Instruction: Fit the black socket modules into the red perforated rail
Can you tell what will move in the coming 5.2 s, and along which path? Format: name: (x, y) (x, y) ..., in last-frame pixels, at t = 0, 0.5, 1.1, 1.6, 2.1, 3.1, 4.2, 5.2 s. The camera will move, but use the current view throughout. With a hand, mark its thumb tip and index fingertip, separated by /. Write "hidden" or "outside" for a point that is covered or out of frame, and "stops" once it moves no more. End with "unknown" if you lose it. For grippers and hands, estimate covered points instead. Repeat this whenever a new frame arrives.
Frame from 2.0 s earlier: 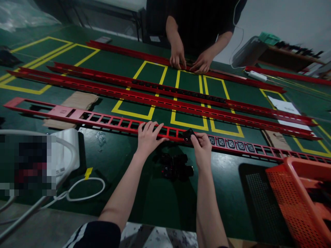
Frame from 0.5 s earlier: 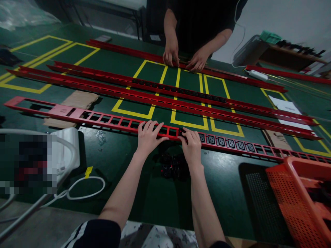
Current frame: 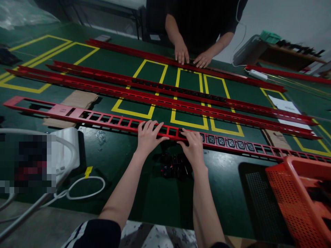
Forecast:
black socket module: hidden hidden hidden hidden hidden (166, 153) (176, 130) (174, 131)
right hand: (181, 138)/(179, 134) (180, 137)/(179, 135) (181, 136)/(179, 136) (181, 136)/(179, 135) (181, 138)/(180, 134) (164, 156)/(160, 150) (173, 129)/(173, 123) (168, 129)/(171, 128)

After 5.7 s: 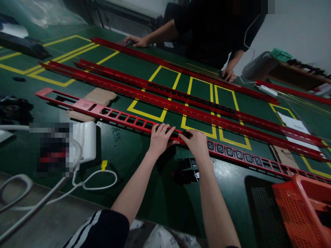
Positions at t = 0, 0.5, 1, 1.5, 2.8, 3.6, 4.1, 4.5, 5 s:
red perforated rail: (187, 140) (187, 139) (187, 140) (188, 139) (188, 139) (189, 139) (201, 144) stops
black socket module: (185, 135) (183, 136) (183, 138) (184, 137) (184, 137) (196, 142) stops
left hand: (179, 141)/(175, 128) (178, 140)/(175, 128) (178, 140)/(175, 128) (179, 140)/(175, 128) (169, 138)/(168, 125) (166, 137)/(161, 124) (177, 142)/(172, 128) stops
right hand: (179, 134)/(183, 134) (177, 136)/(183, 135) (185, 143)/(180, 138) (184, 141)/(181, 140) (186, 143)/(185, 135) (188, 143)/(190, 134) (199, 148)/(201, 139) (199, 148)/(200, 139) (200, 148)/(204, 138)

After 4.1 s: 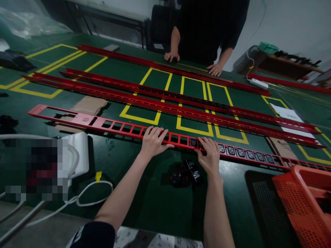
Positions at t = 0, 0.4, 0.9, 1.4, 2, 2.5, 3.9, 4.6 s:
black socket module: hidden hidden (194, 178) (194, 178) (192, 177) (194, 176) (188, 141) (186, 141)
right hand: (196, 147)/(197, 138) (196, 148)/(197, 139) (197, 148)/(200, 137) (197, 181)/(190, 171) (196, 182)/(186, 171) (199, 180)/(191, 171) (187, 143)/(187, 137) (186, 145)/(183, 139)

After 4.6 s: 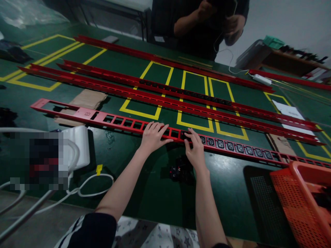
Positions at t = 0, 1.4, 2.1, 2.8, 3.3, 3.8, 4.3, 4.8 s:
black socket module: hidden hidden (189, 160) (192, 156) (205, 144) (201, 142) (183, 132) (179, 131)
right hand: (187, 140)/(183, 134) (183, 140)/(179, 139) (190, 151)/(188, 147) (190, 159)/(188, 151) (201, 145)/(207, 143) (194, 142)/(206, 143) (177, 135)/(182, 133) (176, 133)/(178, 133)

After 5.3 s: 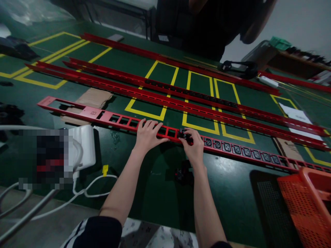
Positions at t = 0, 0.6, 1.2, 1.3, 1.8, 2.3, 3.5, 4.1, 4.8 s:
black socket module: hidden hidden hidden hidden hidden hidden (184, 164) (183, 161) (192, 136)
right hand: (182, 137)/(183, 135) (185, 138)/(183, 134) (181, 142)/(181, 136) (182, 143)/(181, 136) (183, 142)/(180, 137) (183, 141)/(180, 137) (188, 167)/(179, 162) (186, 157)/(175, 153) (193, 135)/(189, 130)

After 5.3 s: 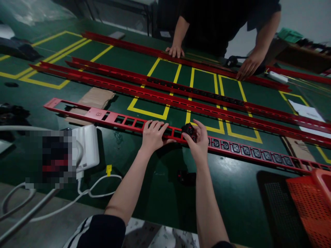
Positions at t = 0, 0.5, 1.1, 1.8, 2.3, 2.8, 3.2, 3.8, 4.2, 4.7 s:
black socket module: (189, 132) (184, 133) (180, 135) (180, 133) stops
left hand: (174, 138)/(169, 125) (174, 138)/(168, 125) (173, 137)/(168, 125) (174, 138)/(168, 125) (172, 137)/(168, 125) (174, 138)/(168, 125) (172, 137)/(168, 125) (173, 138)/(168, 125) (172, 138)/(169, 125) (161, 136)/(156, 121)
right hand: (184, 132)/(192, 120) (180, 134)/(181, 125) (178, 136)/(177, 127) (178, 136)/(176, 127) (175, 139)/(176, 127) (180, 141)/(176, 132) (180, 141)/(174, 132) (180, 140)/(172, 133) (179, 140)/(173, 134) (179, 141)/(182, 130)

